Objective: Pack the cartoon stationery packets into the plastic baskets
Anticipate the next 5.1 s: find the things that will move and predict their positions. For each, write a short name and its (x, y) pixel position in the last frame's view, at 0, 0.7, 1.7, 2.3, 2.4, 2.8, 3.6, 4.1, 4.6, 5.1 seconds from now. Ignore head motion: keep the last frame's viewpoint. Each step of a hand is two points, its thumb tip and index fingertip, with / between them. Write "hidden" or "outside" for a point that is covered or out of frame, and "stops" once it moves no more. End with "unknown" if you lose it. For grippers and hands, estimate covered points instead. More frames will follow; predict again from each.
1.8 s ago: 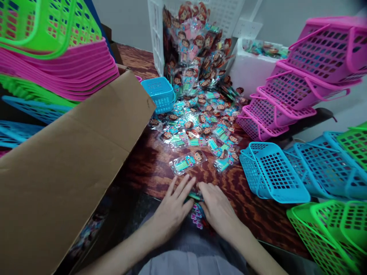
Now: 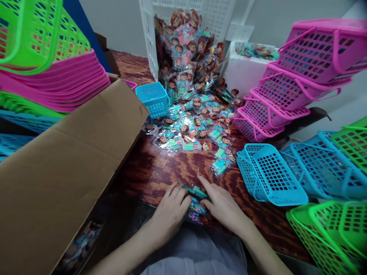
stack of cartoon stationery packets: (197, 211) (196, 209) (192, 198) (199, 203) (200, 204) (199, 203) (200, 203) (200, 203) (196, 202) (196, 204)
cartoon stationery packet: (222, 163) (222, 163) (222, 163) (221, 167) (221, 165) (206, 169) (204, 173) (208, 179) (198, 184) hidden
cartoon stationery packet: (197, 146) (197, 146) (197, 146) (197, 146) (197, 146) (197, 146) (197, 146) (197, 146) (197, 146) (198, 153)
left hand: (183, 207)/(191, 202) (175, 210)/(190, 189) (181, 205)/(187, 177) (180, 202)/(194, 188) (179, 202)/(193, 188) (178, 202)/(193, 189) (179, 203)/(193, 189) (180, 203)/(194, 189) (176, 205)/(192, 189) (176, 205)/(192, 189)
right hand: (205, 200)/(198, 177) (208, 203)/(195, 193) (207, 184)/(198, 184) (219, 170)/(212, 164) (222, 168)/(216, 160) (215, 162)/(206, 149) (203, 164)/(197, 157) (212, 176)/(206, 171) (207, 190)/(196, 172) (201, 156)/(195, 152)

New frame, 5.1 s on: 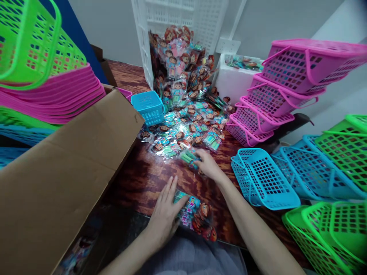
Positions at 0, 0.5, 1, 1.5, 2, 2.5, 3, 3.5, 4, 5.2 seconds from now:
stack of cartoon stationery packets: (193, 212) (191, 209) (194, 214) (191, 212) (195, 205) (195, 205) (195, 205) (193, 206) (194, 204) (196, 206)
cartoon stationery packet: (193, 160) (185, 185) (193, 190) hidden hidden hidden hidden hidden hidden hidden
cartoon stationery packet: hidden (178, 150) (178, 150) (178, 150) (173, 152) (184, 178) (194, 176) hidden hidden hidden
left hand: (172, 215)/(189, 197) (173, 213)/(188, 195) (176, 213)/(189, 198) (181, 212)/(191, 195) (186, 208)/(189, 188) (185, 210)/(188, 188) (185, 212)/(189, 189) (183, 216)/(190, 192) (189, 209)/(192, 186) (185, 216)/(193, 188)
right hand: (196, 163)/(191, 159) (197, 187)/(186, 180) (204, 200)/(196, 172) (196, 194)/(190, 193) (174, 153)/(171, 149) (192, 175)/(187, 168) (203, 181)/(194, 178) (195, 189)/(191, 189) (163, 146)/(154, 141) (188, 163)/(189, 156)

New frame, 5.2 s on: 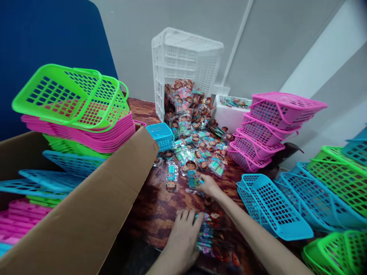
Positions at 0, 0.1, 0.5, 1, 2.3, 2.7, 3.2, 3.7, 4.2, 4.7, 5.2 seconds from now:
stack of cartoon stationery packets: (209, 235) (209, 234) (209, 234) (209, 236) (207, 234) (208, 234) (205, 233) (208, 238) (209, 239) (208, 230) (195, 230)
cartoon stationery packet: (195, 181) (204, 179) (206, 189) (202, 205) hidden hidden hidden hidden hidden hidden hidden
cartoon stationery packet: hidden hidden (182, 185) (182, 185) (184, 191) (186, 198) hidden hidden hidden hidden hidden
left hand: (199, 248)/(204, 214) (198, 247)/(205, 214) (199, 247)/(202, 212) (197, 246)/(203, 216) (202, 251)/(205, 214) (202, 251)/(204, 217) (202, 251)/(203, 217) (198, 248)/(202, 216) (198, 244)/(204, 215) (198, 241)/(204, 214) (191, 236)/(191, 209)
right hand: (197, 188)/(197, 181) (203, 187)/(203, 181) (210, 191)/(206, 186) (210, 205)/(207, 208) (182, 188)/(178, 188) (183, 191)/(178, 190) (173, 173)/(175, 172) (177, 179)/(175, 170) (202, 209)/(195, 210) (206, 242)/(197, 208) (205, 250)/(197, 208)

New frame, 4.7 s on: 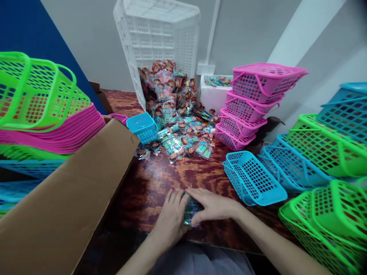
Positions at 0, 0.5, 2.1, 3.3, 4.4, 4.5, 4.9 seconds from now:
stack of cartoon stationery packets: (194, 210) (181, 212) (245, 186) (239, 182) (235, 182) (235, 182) (237, 179)
blue plastic basket: (255, 179) (255, 179) (247, 185) (248, 186) (244, 183) (243, 183) (253, 176)
left hand: (186, 220)/(190, 196) (178, 218)/(178, 194) (226, 166)/(225, 160) (227, 167)/(227, 163) (223, 166)/(223, 161) (223, 166)/(223, 160) (220, 168)/(218, 162)
right hand: (190, 221)/(184, 192) (193, 227)/(183, 192) (241, 177)/(244, 181) (239, 184)/(233, 177) (241, 188)/(233, 170) (238, 185)/(230, 171) (238, 181)/(230, 169)

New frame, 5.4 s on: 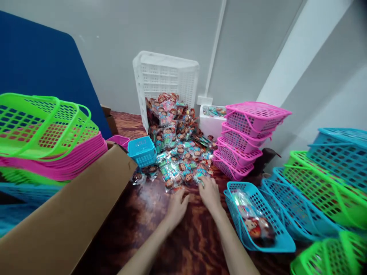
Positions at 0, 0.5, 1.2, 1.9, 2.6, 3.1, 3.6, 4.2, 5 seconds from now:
heap of cartoon stationery packets: (185, 165) (183, 167) (175, 206) (171, 211) (177, 212) (172, 213) (171, 205) stops
thin stack of cartoon stationery packets: hidden hidden hidden hidden hidden hidden (165, 255) outside outside
cartoon stationery packet: hidden hidden hidden hidden hidden hidden (206, 200) (188, 246) (192, 267)
left hand: (187, 195)/(190, 195) (180, 167)/(179, 163) (157, 217)/(160, 210) (146, 227)/(160, 208) (157, 228)/(166, 208) (146, 248)/(156, 239) (153, 263)/(164, 251) outside outside/(171, 257)
right hand: (202, 182)/(198, 178) (183, 168)/(185, 163) (201, 208)/(196, 202) (185, 195)/(194, 184) (192, 199)/(199, 196) (193, 205)/(194, 197) (201, 204)/(201, 203) (191, 252)/(187, 245) outside

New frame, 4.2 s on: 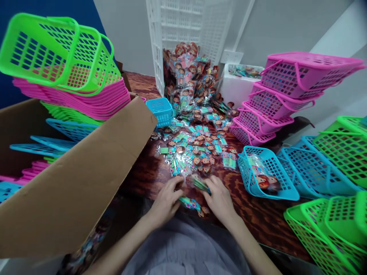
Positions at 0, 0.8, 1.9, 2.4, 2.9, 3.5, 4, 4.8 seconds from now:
thin stack of cartoon stationery packets: (192, 205) (200, 210) (202, 208) (205, 206) (196, 212) (182, 199) stops
cartoon stationery packet: (202, 185) (204, 197) (204, 199) hidden hidden hidden hidden hidden
cartoon stationery packet: hidden hidden hidden hidden (180, 174) (183, 166) stops
cartoon stationery packet: (167, 150) (167, 150) (167, 150) (167, 150) (167, 150) (167, 150) (164, 160) (176, 167)
left hand: (174, 200)/(184, 199) (185, 207)/(189, 189) (185, 206)/(189, 183) (190, 204)/(198, 184) (186, 206)/(188, 207) (170, 200)/(176, 199) stops
right hand: (204, 189)/(201, 185) (214, 207)/(209, 204) (216, 212)/(208, 202) (217, 215)/(202, 201) (180, 174)/(184, 167) (180, 156)/(176, 155) (168, 158)/(163, 154) (179, 162)/(176, 161)

